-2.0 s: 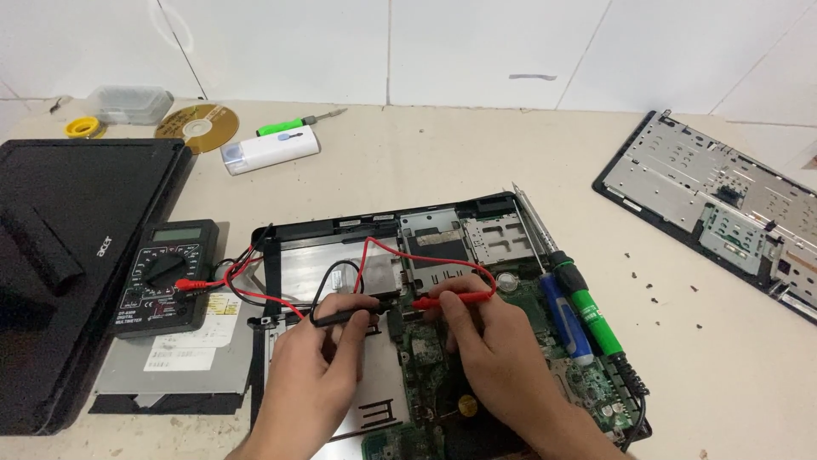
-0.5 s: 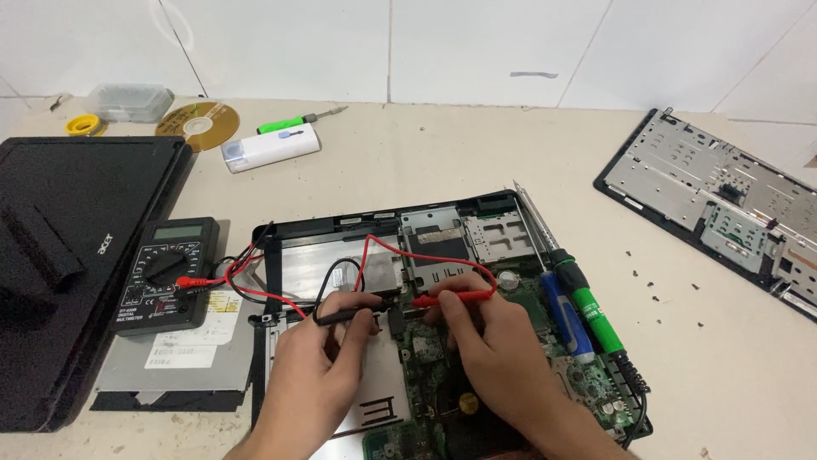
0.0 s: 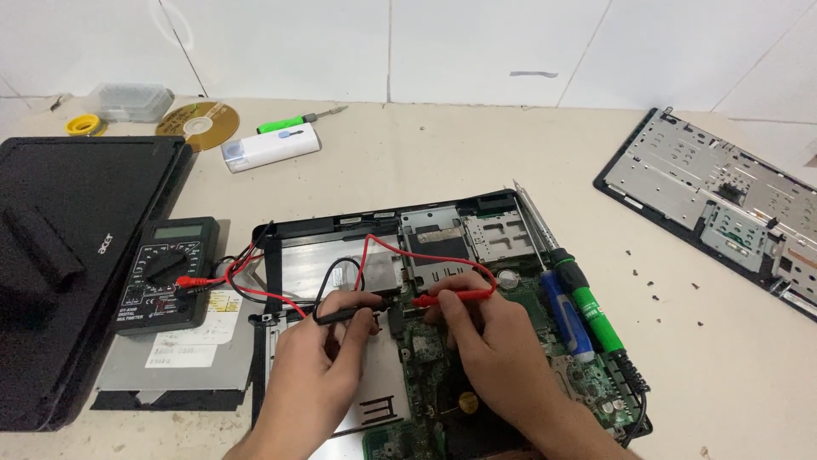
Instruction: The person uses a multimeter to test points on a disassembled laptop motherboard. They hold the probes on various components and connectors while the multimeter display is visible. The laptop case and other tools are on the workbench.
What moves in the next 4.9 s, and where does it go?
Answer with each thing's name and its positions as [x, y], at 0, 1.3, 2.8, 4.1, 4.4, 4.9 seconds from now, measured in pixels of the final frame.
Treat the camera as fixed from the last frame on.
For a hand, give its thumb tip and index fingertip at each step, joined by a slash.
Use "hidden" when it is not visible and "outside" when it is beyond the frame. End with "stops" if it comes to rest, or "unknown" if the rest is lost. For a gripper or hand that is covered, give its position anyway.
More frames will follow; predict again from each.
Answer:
left hand: [365, 311]/[385, 307] [366, 310]/[382, 307] [365, 314]/[384, 310] [372, 327]/[388, 313] stops

